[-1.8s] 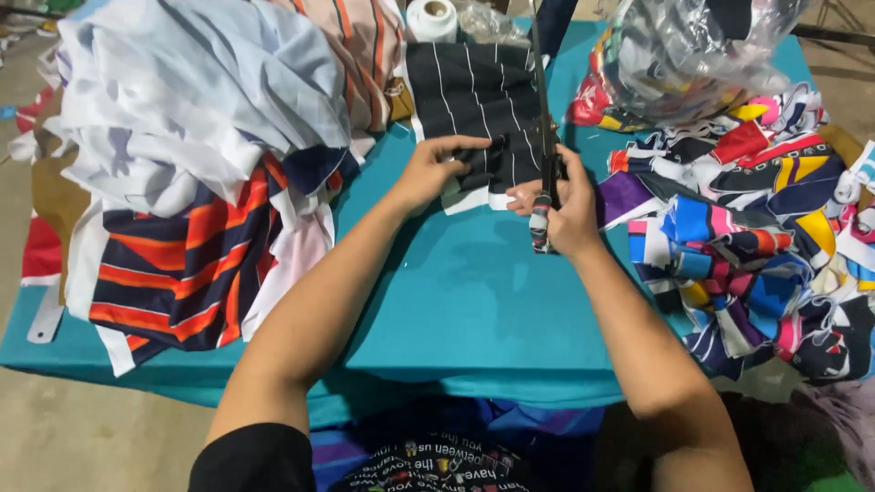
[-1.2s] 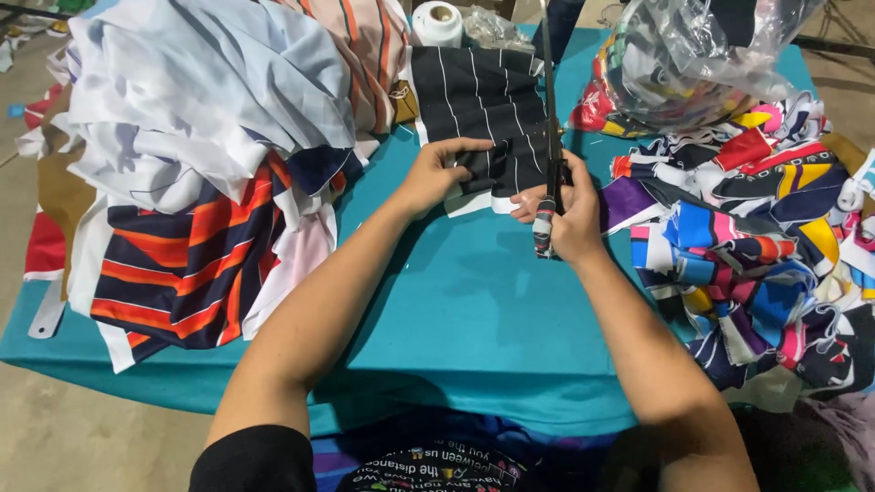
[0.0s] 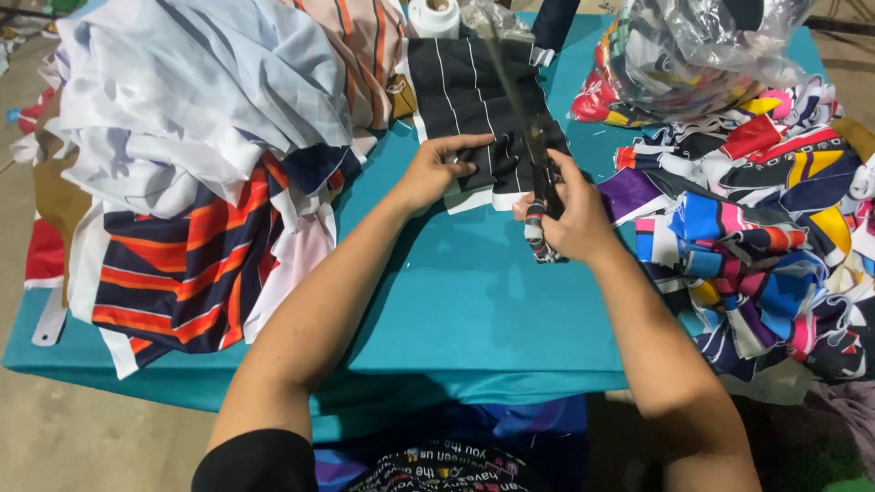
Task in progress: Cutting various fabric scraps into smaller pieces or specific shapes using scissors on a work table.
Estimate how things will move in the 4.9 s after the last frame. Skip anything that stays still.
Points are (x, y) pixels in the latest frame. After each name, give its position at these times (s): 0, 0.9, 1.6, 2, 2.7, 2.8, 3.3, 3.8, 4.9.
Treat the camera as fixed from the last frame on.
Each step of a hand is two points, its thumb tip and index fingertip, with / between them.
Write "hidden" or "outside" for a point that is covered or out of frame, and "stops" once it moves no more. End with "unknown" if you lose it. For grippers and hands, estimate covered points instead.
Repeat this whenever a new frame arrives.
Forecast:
large scissors with fabric-wrapped handle: (536, 148) (575, 205) (539, 248) (529, 261) (507, 236) stops
left hand: (476, 167)/(493, 135) (476, 163)/(498, 136) (480, 151)/(484, 108) (477, 152)/(468, 95) (489, 174)/(484, 103) (487, 173)/(482, 103) (489, 176)/(484, 102) (490, 181)/(485, 102) (488, 173)/(482, 103)
right hand: (521, 208)/(537, 153) (557, 243)/(580, 184) (565, 295)/(542, 260) (556, 312)/(528, 276) (514, 273)/(499, 255) (509, 276)/(499, 254) (503, 274)/(493, 254) (499, 274)/(491, 254) (496, 277)/(491, 255)

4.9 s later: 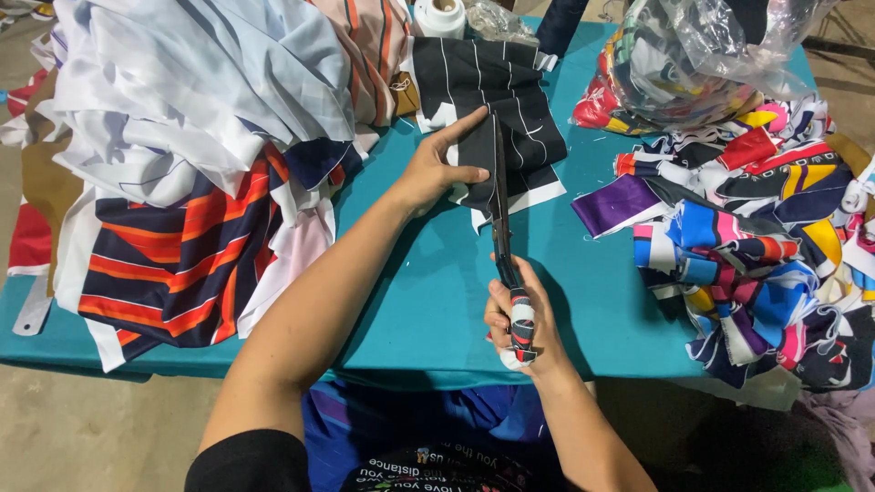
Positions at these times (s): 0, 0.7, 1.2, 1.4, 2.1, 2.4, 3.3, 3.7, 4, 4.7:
large scissors with fabric-wrapped handle: (502, 239) (503, 236) (502, 233) (504, 237) (571, 165) (556, 116) (556, 119) (574, 117) (560, 126) (578, 119)
left hand: (490, 178)/(486, 109) (491, 187)/(480, 110) (493, 191)/(483, 111) (474, 142)/(479, 115) (451, 150)/(466, 113) (451, 149)/(466, 119) (465, 155)/(482, 129) (470, 162)/(483, 124) (463, 158)/(480, 115) (484, 216)/(482, 193)
right hand: (495, 282)/(490, 260) (495, 277)/(492, 255) (488, 275)/(489, 253) (491, 285)/(496, 259) (532, 234)/(576, 167) (514, 161)/(563, 118) (513, 165)/(561, 119) (531, 162)/(583, 121) (517, 174)/(567, 122) (533, 166)/(590, 115)

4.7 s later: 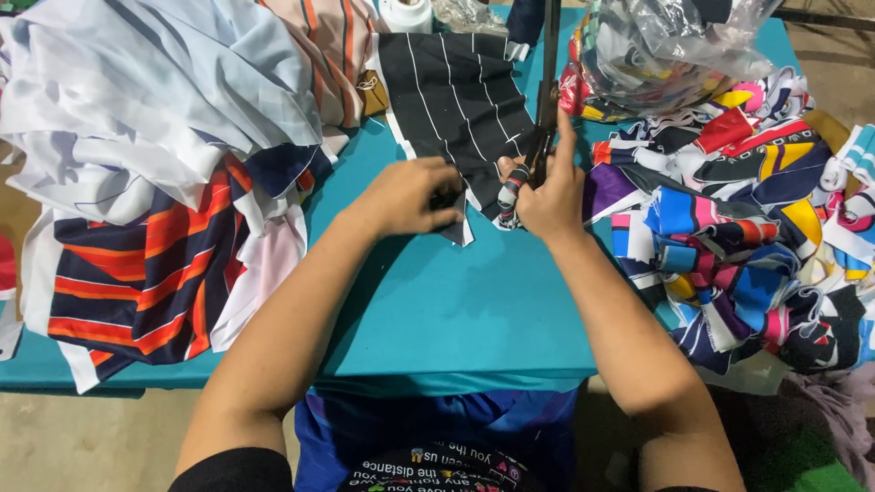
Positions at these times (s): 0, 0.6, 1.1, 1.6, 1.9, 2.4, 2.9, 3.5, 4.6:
large scissors with fabric-wrapped handle: (545, 112) (523, 119) (522, 119) (524, 118) (525, 117) (525, 116) (482, 156) (499, 148) (478, 184)
left hand: (457, 217)/(454, 193) (428, 171)/(408, 159) (447, 170)/(437, 94) (464, 170)/(471, 110) (453, 180)/(474, 120) (442, 175)/(468, 156) (421, 137)/(432, 108) (432, 148)/(434, 114) (422, 144)/(401, 87)
right hand: (504, 163)/(557, 107) (486, 171)/(527, 114) (486, 170)/(528, 116) (488, 168)/(529, 115) (489, 165)/(532, 114) (488, 165)/(535, 113) (510, 205)/(473, 166) (554, 154)/(489, 212) (548, 205)/(485, 218)

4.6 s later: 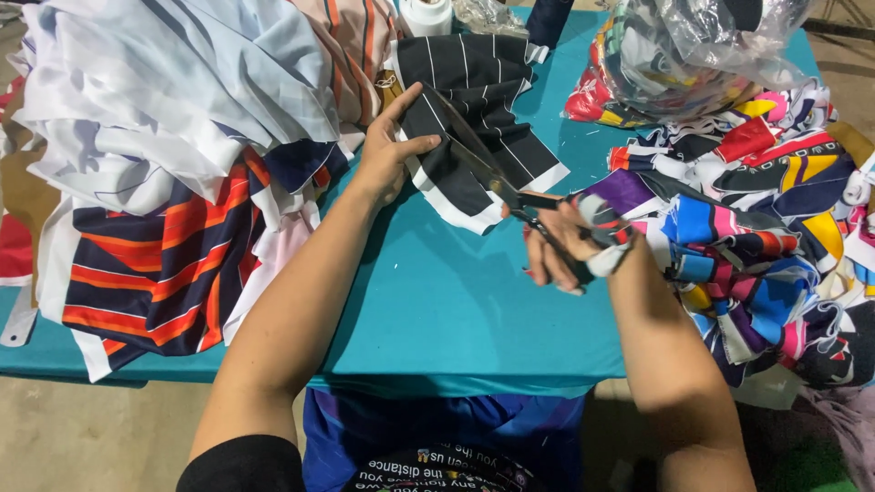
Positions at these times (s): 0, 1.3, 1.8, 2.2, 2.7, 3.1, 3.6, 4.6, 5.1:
large scissors with fabric-wrapped handle: (496, 184) (473, 188) (472, 186) (471, 187) (472, 185) stops
left hand: (440, 142)/(421, 85) (448, 152)/(421, 83) (451, 154)/(422, 83) (450, 154)/(421, 83) (452, 154)/(421, 82) (454, 157)/(423, 84) stops
right hand: (568, 208)/(502, 219) (496, 233)/(470, 223) (501, 251)/(469, 221) (484, 240)/(468, 222) (482, 232)/(466, 219) (490, 223)/(468, 218) (478, 251)/(466, 211) (476, 253)/(467, 211) (470, 248)/(464, 210)

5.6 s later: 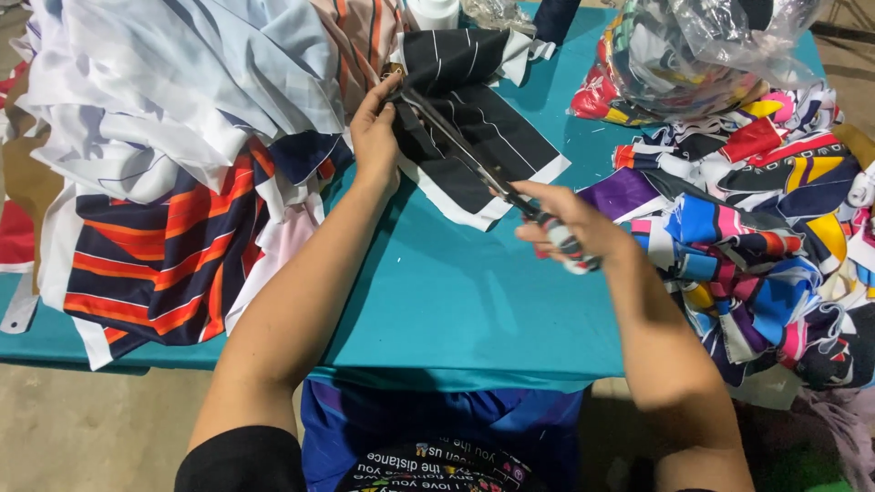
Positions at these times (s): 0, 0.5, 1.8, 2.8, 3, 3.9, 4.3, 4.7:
large scissors with fabric-wrapped handle: (489, 180) (550, 114) (555, 111) (582, 103) (580, 99) (553, 114) (546, 115) (545, 115)
black fabric with thin white stripes: (468, 120) (471, 118) (481, 129) (502, 140) (503, 139) (492, 140) stops
left hand: (390, 107)/(399, 74) (415, 125)/(429, 88) (461, 132)/(470, 112) (511, 223)/(490, 235) (489, 157)/(469, 159) (453, 144)/(474, 110) (467, 173)/(493, 149) (470, 154)/(492, 140)
right hand: (518, 234)/(499, 194) (509, 181)/(551, 122) (528, 171)/(562, 118) (549, 160)/(594, 114) (541, 159)/(592, 109) (522, 170)/(563, 121) (518, 174)/(558, 123) (515, 174)/(558, 121)

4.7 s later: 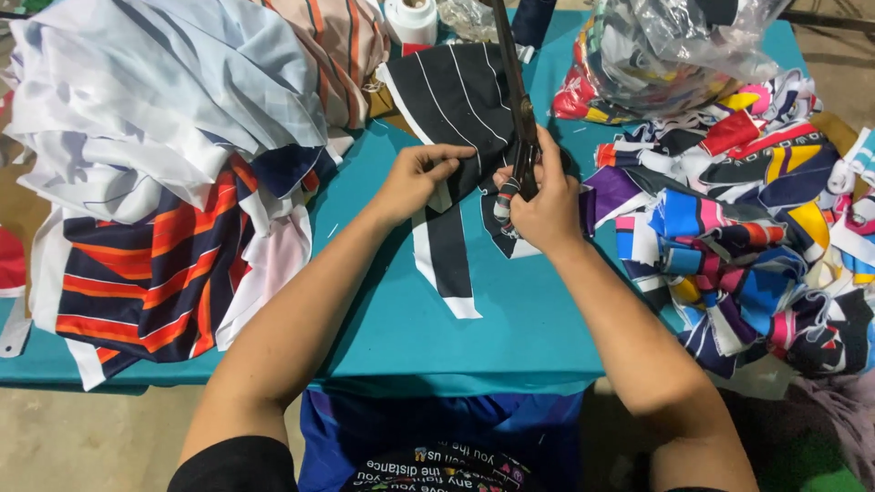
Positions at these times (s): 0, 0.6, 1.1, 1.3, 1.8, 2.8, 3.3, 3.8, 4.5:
large scissors with fabric-wrapped handle: (524, 118) (511, 124) (515, 121) (506, 124) (494, 133) (506, 138) (499, 153) (525, 178) (512, 184)
left hand: (453, 159)/(474, 145) (456, 168)/(478, 148) (439, 166)/(468, 151) (438, 159)/(465, 143) (457, 153)/(481, 136) (458, 166)/(482, 170) (441, 140)/(445, 102) (430, 119)/(424, 85) (433, 127)/(420, 77)
right hand: (498, 177)/(537, 123) (487, 182)/(519, 130) (492, 181)/(530, 126) (484, 187)/(521, 130) (480, 196)/(506, 141) (506, 190)/(511, 146) (541, 236)/(482, 181) (609, 192)/(530, 208) (597, 191)/(520, 217)

